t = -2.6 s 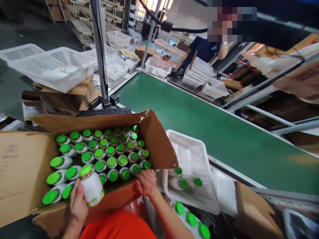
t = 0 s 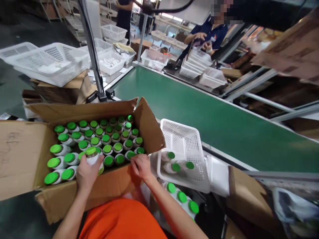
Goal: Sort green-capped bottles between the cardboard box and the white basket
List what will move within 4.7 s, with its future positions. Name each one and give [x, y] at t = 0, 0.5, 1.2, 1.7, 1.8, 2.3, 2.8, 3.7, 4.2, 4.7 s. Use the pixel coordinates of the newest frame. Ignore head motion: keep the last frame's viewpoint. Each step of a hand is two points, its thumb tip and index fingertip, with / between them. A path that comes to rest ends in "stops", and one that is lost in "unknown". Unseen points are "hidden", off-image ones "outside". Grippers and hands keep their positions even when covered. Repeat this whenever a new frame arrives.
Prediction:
green-capped bottle with pink label: [137, 142] [137, 142] [137, 142] [137, 140] [138, 140] [139, 165] [142, 166] [136, 142] stops
green-capped bottle with pink label: [139, 151] [139, 151] [139, 151] [139, 151] [139, 151] hidden hidden hidden [138, 152] [136, 158]
right hand: [133, 159]/[131, 159] [134, 158]/[132, 157] [140, 147]/[139, 141] [140, 143]/[138, 139] [143, 143]/[141, 138] [147, 156]/[145, 143] [149, 155]/[146, 144] [139, 143]/[135, 137] [140, 153]/[138, 149] [143, 147]/[144, 140]

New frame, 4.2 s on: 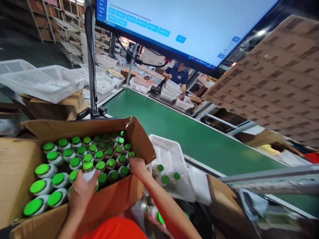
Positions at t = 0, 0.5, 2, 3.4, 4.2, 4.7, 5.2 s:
green-capped bottle with pink label: [131, 167] [133, 170] [130, 173] [127, 167] [132, 172] stops
right hand: [133, 167]/[131, 164] [140, 158]/[138, 153] [133, 162]/[133, 157] [130, 167]/[128, 160] [139, 158]/[131, 152] stops

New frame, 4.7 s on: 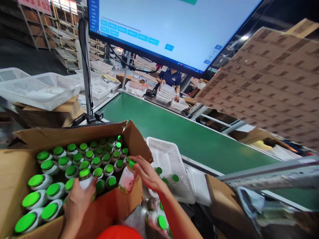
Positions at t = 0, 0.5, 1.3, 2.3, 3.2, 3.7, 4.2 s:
green-capped bottle with white label: [86, 182] [86, 182] [87, 182] [93, 180] hidden hidden [93, 181]
green-capped bottle with pink label: [128, 177] [128, 178] [128, 179] [128, 178] [133, 166] [131, 156] [121, 167]
left hand: [93, 177]/[84, 184] [94, 176]/[84, 183] [93, 177]/[84, 184] [96, 184]/[85, 174] unknown
right hand: [134, 164]/[127, 158] [135, 164]/[127, 159] [134, 165]/[127, 160] [134, 165]/[127, 160] [140, 152]/[132, 150] [138, 144]/[133, 142] [123, 167]/[122, 163]

